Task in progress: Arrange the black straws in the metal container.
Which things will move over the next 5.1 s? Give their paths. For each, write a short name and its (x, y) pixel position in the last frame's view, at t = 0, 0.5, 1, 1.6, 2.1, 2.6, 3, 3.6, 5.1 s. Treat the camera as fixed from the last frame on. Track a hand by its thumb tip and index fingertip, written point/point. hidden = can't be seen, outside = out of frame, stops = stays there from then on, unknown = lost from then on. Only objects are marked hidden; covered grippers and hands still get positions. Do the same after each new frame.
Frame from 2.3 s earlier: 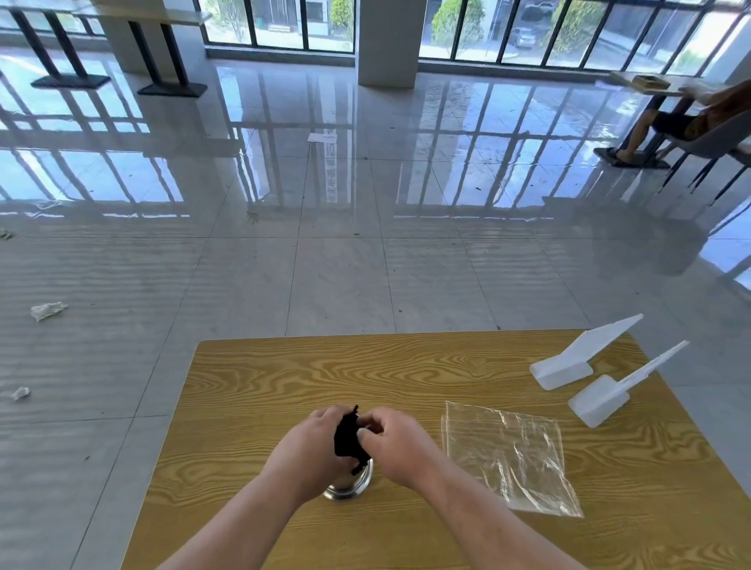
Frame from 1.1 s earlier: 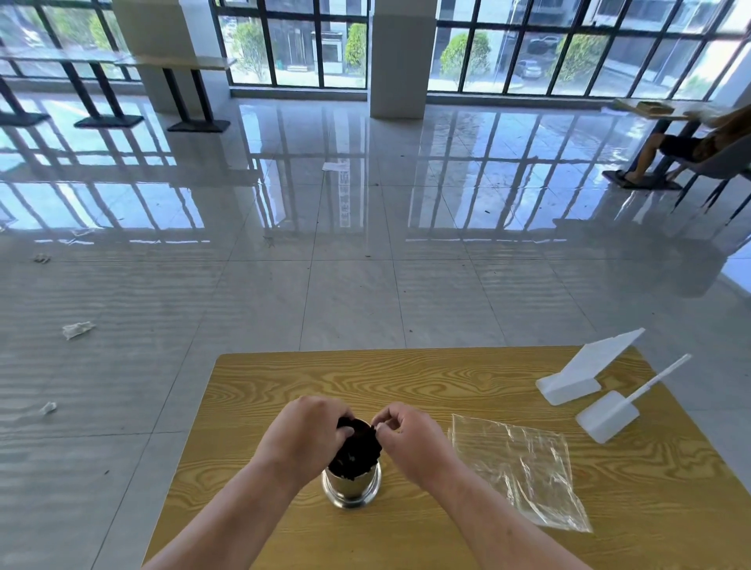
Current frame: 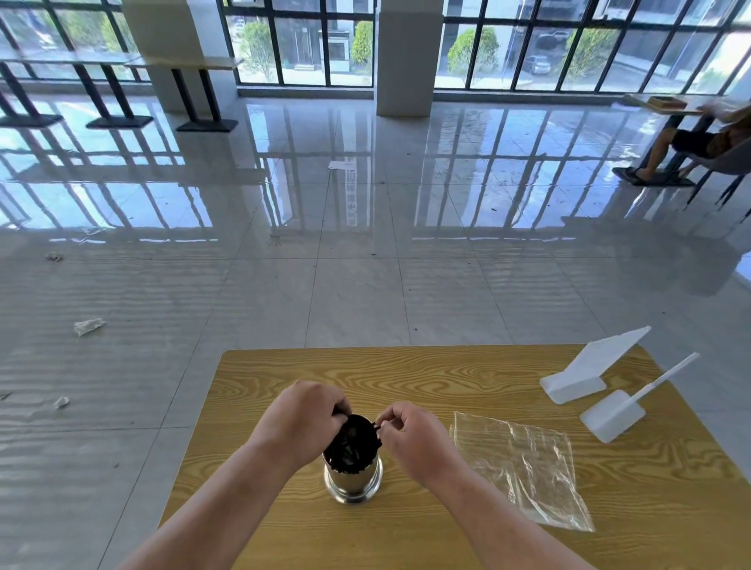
bunch of black straws: (352, 440) (338, 411) (351, 348) (374, 363) (388, 369) (392, 383) (360, 425) (344, 433) (357, 439)
single black straw: hidden hidden hidden hidden (303, 355) (232, 473) (232, 473) (270, 426) hidden
left hand: (341, 413)/(348, 415) (322, 382)/(325, 382) (310, 340)/(310, 330) (317, 362)/(320, 355) (335, 389)/(337, 383) (332, 409)/(335, 403) (280, 434)/(282, 430) (246, 443)/(260, 443) (354, 455)/(358, 443)
right hand: (386, 427)/(376, 433) (395, 416)/(384, 422) (360, 404)/(353, 409) (397, 362)/(367, 391) (366, 349)/(365, 357) (377, 360)/(368, 373) (350, 401)/(352, 403) (386, 408)/(382, 413) (364, 439)/(361, 439)

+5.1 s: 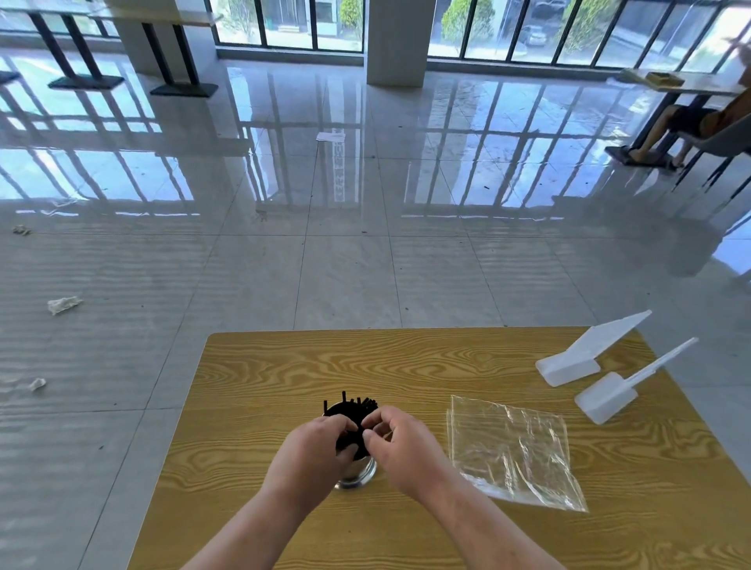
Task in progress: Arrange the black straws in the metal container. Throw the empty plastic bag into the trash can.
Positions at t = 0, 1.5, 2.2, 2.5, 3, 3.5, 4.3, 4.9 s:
bunch of black straws: (356, 428) (392, 379) (361, 417) (351, 423) stops
clear plastic bag: (513, 452) (513, 452) (513, 452) (513, 452) (513, 452) (516, 443) (514, 453) (539, 448)
left hand: (352, 446)/(356, 433) (317, 378)/(322, 369) (311, 407)/(310, 405) (343, 400)/(333, 374) (464, 409)/(449, 365) (502, 453)/(495, 410) (498, 451)/(496, 454) (563, 523)/(545, 435)
right hand: (363, 431)/(360, 430) (404, 368)/(366, 362) (345, 392)/(354, 409) (369, 394)/(374, 383) (476, 402)/(490, 376) (523, 438)/(534, 415) (528, 464)/(542, 446) (543, 447)/(544, 436)

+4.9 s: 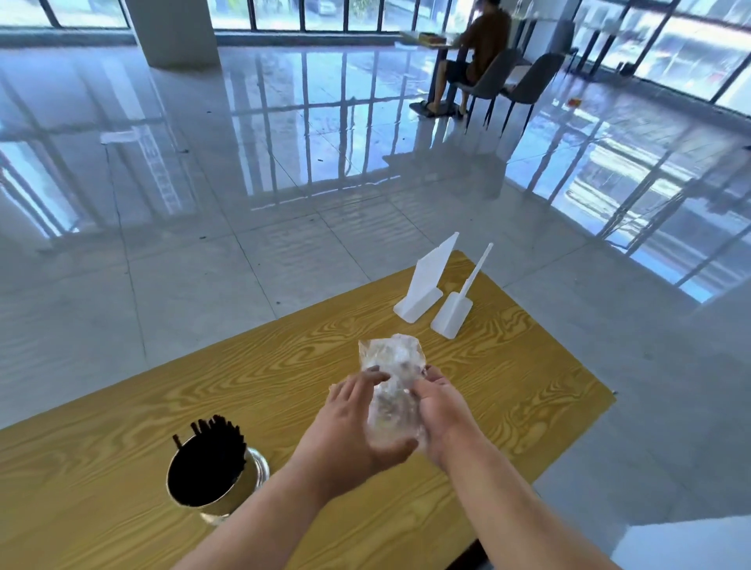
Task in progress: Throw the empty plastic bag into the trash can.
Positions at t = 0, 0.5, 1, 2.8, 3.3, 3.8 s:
clear plastic bag: (393, 387) (418, 412) (516, 416) (482, 531) hidden hidden
left hand: (419, 445)/(391, 374) (445, 485)/(410, 406) (527, 439)/(510, 415) (531, 470)/(511, 423) stops
right hand: (399, 384)/(397, 374) (425, 421)/(395, 403) (557, 408)/(502, 407) (485, 519)/(487, 518) unknown

